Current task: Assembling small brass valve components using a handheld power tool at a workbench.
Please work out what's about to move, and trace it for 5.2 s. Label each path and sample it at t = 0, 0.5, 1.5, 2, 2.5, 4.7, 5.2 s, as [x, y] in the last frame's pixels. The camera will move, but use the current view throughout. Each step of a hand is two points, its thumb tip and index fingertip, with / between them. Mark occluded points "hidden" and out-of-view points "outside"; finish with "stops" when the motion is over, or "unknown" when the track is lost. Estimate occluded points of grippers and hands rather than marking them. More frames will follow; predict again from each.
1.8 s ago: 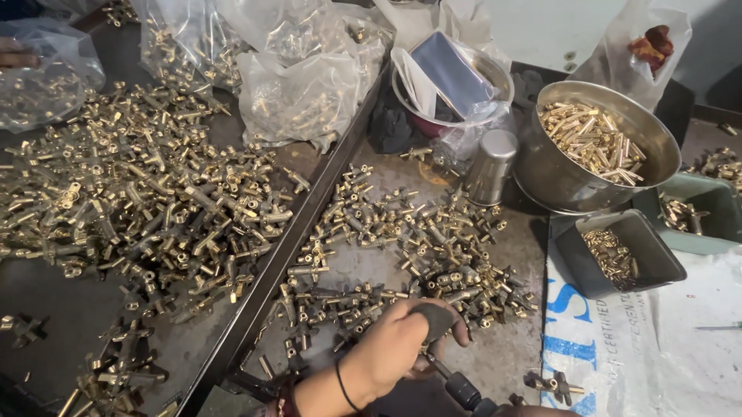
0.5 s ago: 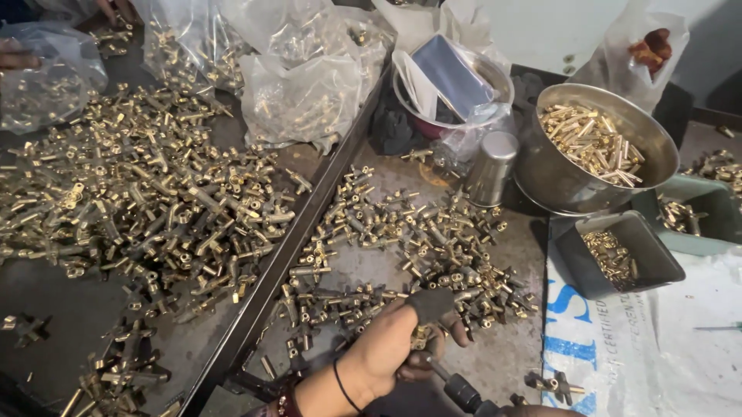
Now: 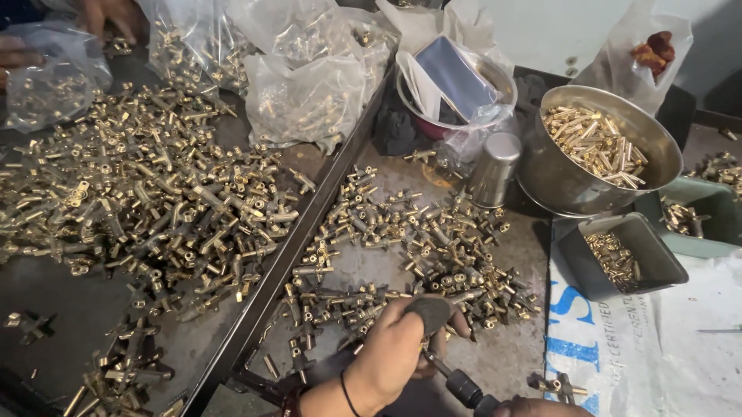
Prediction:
dark handheld power tool: hidden [543, 397] outside [528, 402] [502, 395] [486, 401] [504, 404]
handful of brass valves: [424, 347] [432, 344] [436, 338] [438, 335] [428, 340] [427, 336] [518, 415]
left hand: [439, 308]/[460, 336] [422, 302]/[448, 316] outside/[573, 384] [455, 307]/[470, 317] [429, 302]/[449, 330] [429, 302]/[444, 325] outside/[572, 397]

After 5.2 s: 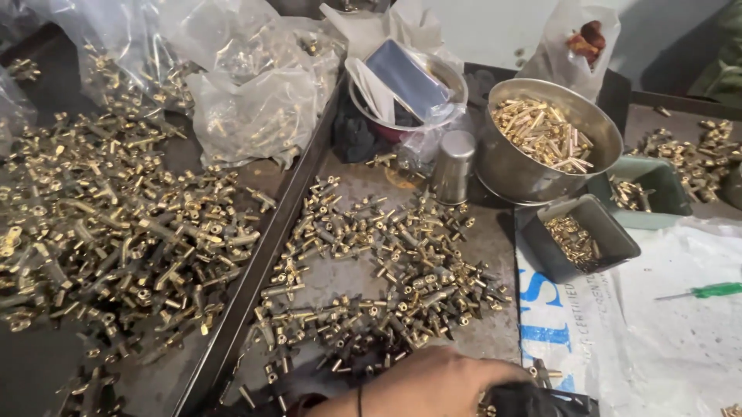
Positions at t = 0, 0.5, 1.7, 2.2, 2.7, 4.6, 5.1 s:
dark handheld power tool: [479, 393] [499, 394] [502, 381] [476, 387] [488, 384] hidden hidden
handful of brass valves: [485, 404] [405, 346] [386, 340] [386, 345] hidden hidden hidden
left hand: outside/[532, 377] [436, 330]/[449, 342] [370, 296]/[404, 309] [369, 300]/[399, 307] [255, 243]/[278, 228] [403, 315]/[421, 339] [401, 320]/[423, 343]

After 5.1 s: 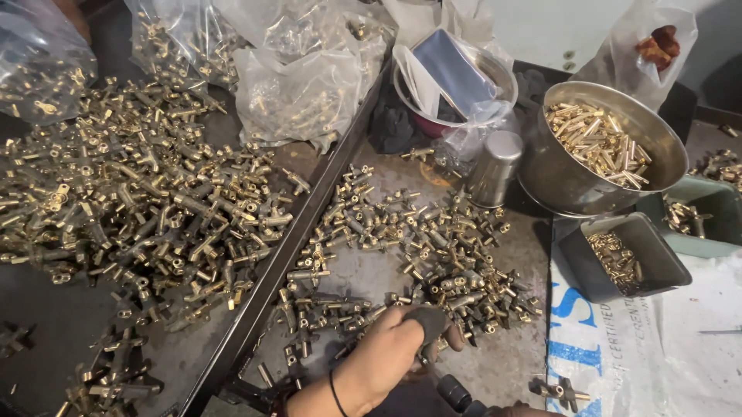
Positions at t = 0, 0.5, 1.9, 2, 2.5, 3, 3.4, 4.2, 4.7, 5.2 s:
dark handheld power tool: hidden [490, 400] [500, 393] [504, 394] [500, 393] [470, 400] [461, 398] [489, 394] [498, 394] [492, 392]
handful of brass valves: hidden hidden hidden hidden hidden hidden hidden hidden [397, 307] [421, 345]
left hand: [433, 319]/[454, 345] [333, 258]/[332, 249] [427, 307]/[432, 315] [428, 304]/[436, 324] [418, 290]/[441, 328] [402, 315]/[415, 292] [324, 306]/[337, 294] [352, 285]/[358, 257] [398, 285]/[418, 286] [428, 309]/[438, 337]

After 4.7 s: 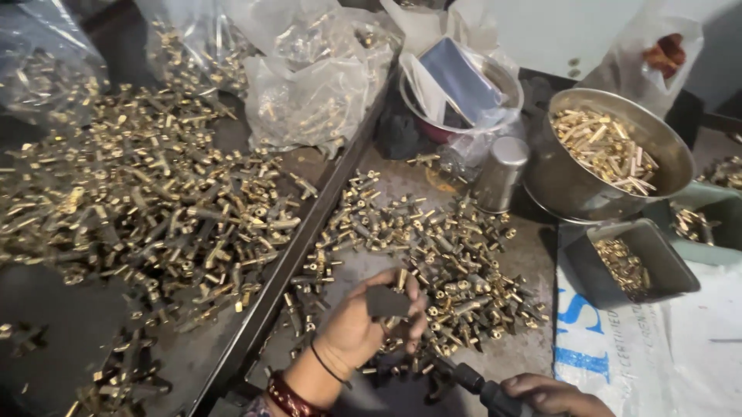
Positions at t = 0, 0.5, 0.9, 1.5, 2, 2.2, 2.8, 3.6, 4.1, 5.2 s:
dark handheld power tool: [501, 400] [495, 398] [496, 396] [491, 396] [521, 393] [500, 395] [495, 398] [487, 401] [517, 396] [499, 394]
handful of brass valves: [400, 313] [424, 351] [426, 337] [431, 351] hidden hidden hidden hidden hidden hidden
left hand: [401, 291]/[421, 292] [430, 314]/[441, 343] [421, 306]/[444, 339] [427, 323]/[449, 333] [339, 277]/[342, 255] [364, 321]/[380, 300] [436, 319]/[449, 343] [420, 307]/[434, 339] [412, 307]/[432, 329] [344, 320]/[349, 298]
right hand: outside/[539, 410] [558, 416]/[535, 401] [562, 413]/[544, 402] [552, 405]/[540, 402] [573, 405]/[551, 384] [552, 405]/[536, 397] [566, 414]/[542, 400] outside/[531, 406] [582, 413]/[553, 383] [552, 397]/[533, 386]

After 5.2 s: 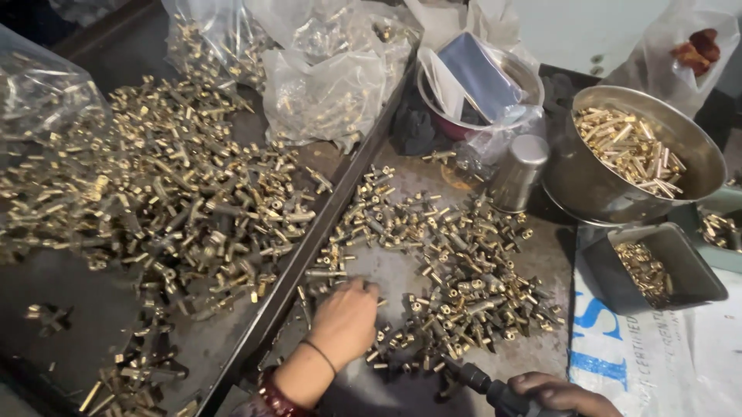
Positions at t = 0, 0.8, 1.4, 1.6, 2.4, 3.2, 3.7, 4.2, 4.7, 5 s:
dark handheld power tool: [511, 401] [513, 405] [529, 404] [511, 403] [533, 402] [516, 403] [563, 395] [559, 398] [562, 397] [543, 400]
left hand: [356, 320]/[362, 299] [432, 310]/[452, 345] [422, 302]/[445, 323] [423, 305]/[446, 325] [335, 333]/[352, 313] [432, 309]/[452, 345] [426, 310]/[453, 333] [429, 325]/[447, 323] [302, 269]/[301, 228] [359, 349]/[354, 338]
right hand: [567, 405]/[547, 393] outside/[550, 400] outside/[558, 389] [576, 416]/[555, 396] outside/[559, 387] outside/[557, 397] [580, 415]/[557, 370] [570, 408]/[556, 362] [598, 408]/[572, 369] [587, 413]/[551, 382]

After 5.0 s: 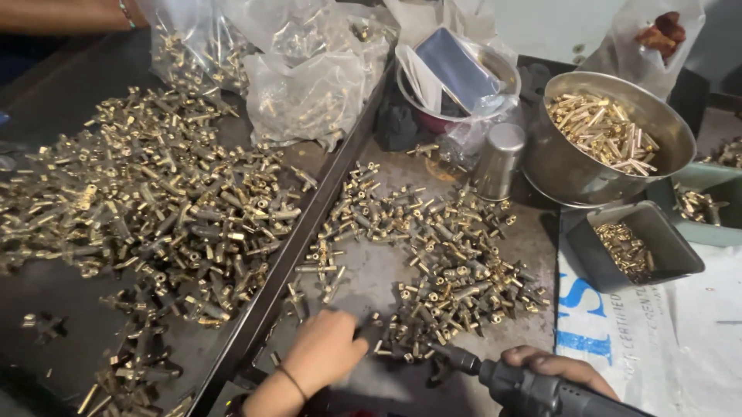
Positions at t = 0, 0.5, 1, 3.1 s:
dark handheld power tool: [533, 389] [531, 398] [529, 401] [494, 394]
handful of brass valves: hidden hidden [414, 328] [397, 334]
left hand: [353, 345]/[348, 335] [336, 362]/[358, 326] [420, 298]/[427, 300] [401, 304]/[415, 335]
right hand: [576, 400]/[541, 372] [575, 402]/[532, 373] [577, 413]/[549, 383] outside

